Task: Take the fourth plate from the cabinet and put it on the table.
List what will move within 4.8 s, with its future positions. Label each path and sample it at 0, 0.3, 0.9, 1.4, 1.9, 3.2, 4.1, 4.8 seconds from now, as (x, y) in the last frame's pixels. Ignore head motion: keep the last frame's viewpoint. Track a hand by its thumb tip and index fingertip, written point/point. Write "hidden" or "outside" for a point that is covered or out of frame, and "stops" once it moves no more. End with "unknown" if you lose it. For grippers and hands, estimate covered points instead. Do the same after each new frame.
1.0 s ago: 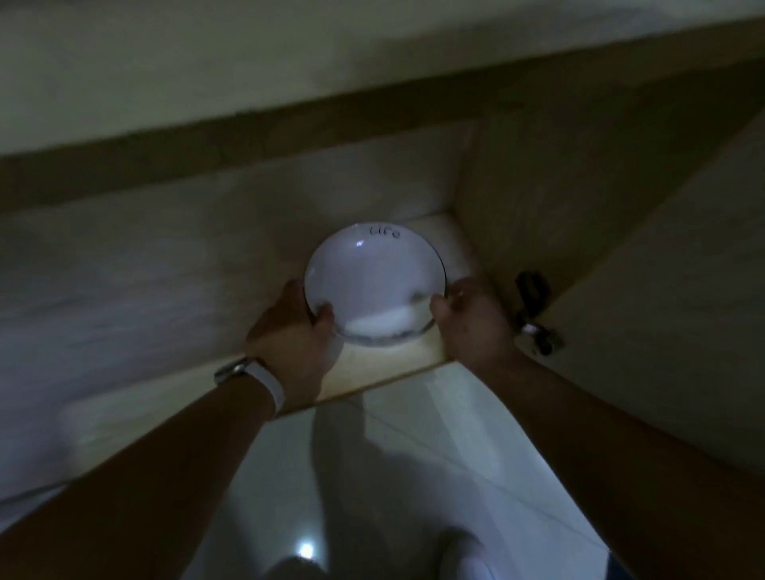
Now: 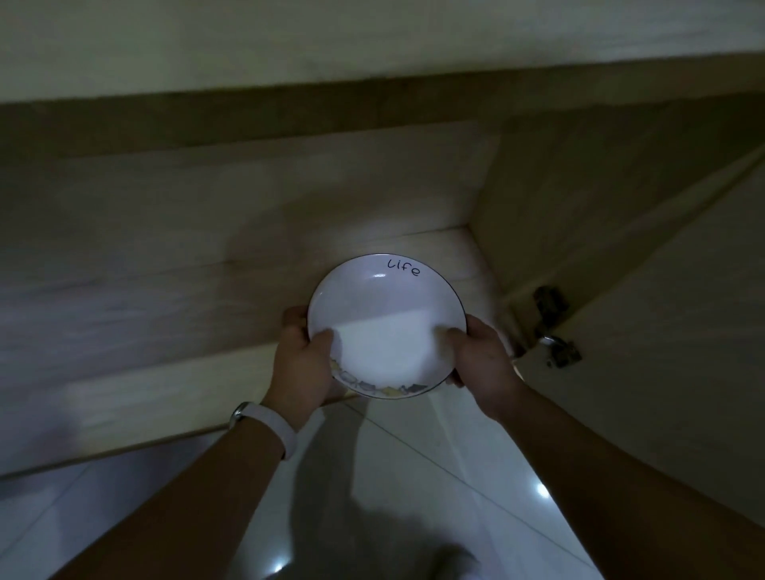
white plate with Life lettering: (386, 325) (367, 357) outside hidden hidden hidden hidden hidden
left hand: (329, 330)/(325, 313) (299, 375)/(300, 330) outside/(139, 541) unknown
right hand: (447, 332)/(430, 325) (433, 364)/(421, 341) outside unknown

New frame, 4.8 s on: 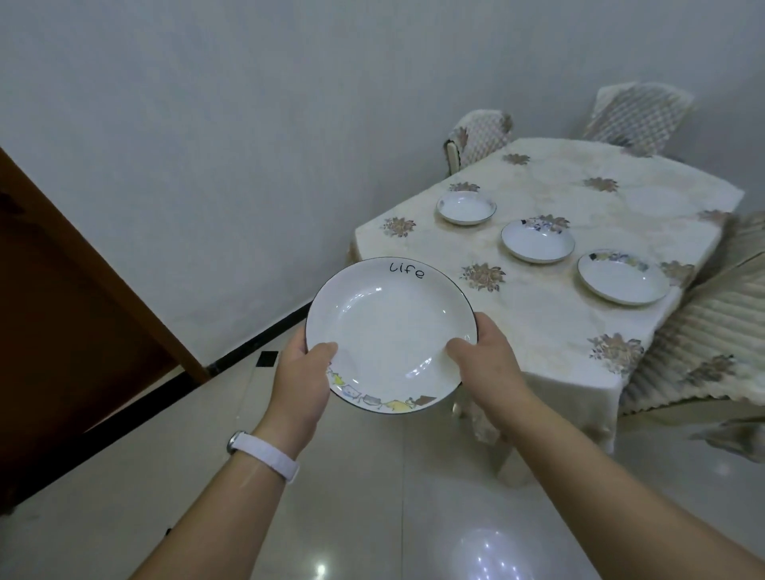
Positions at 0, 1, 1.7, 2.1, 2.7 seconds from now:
white plate with Life lettering: (391, 335) (353, 204) (410, 217) (443, 231) (450, 254)
left hand: (335, 349)/(347, 322) (322, 203)/(331, 188) (383, 213)/(393, 201) (418, 223)/(426, 218) (429, 243)/(435, 241)
right hand: (454, 348)/(445, 329) (383, 218)/(385, 209) (430, 229)/(435, 224) (462, 244)/(467, 239) (462, 266)/(480, 262)

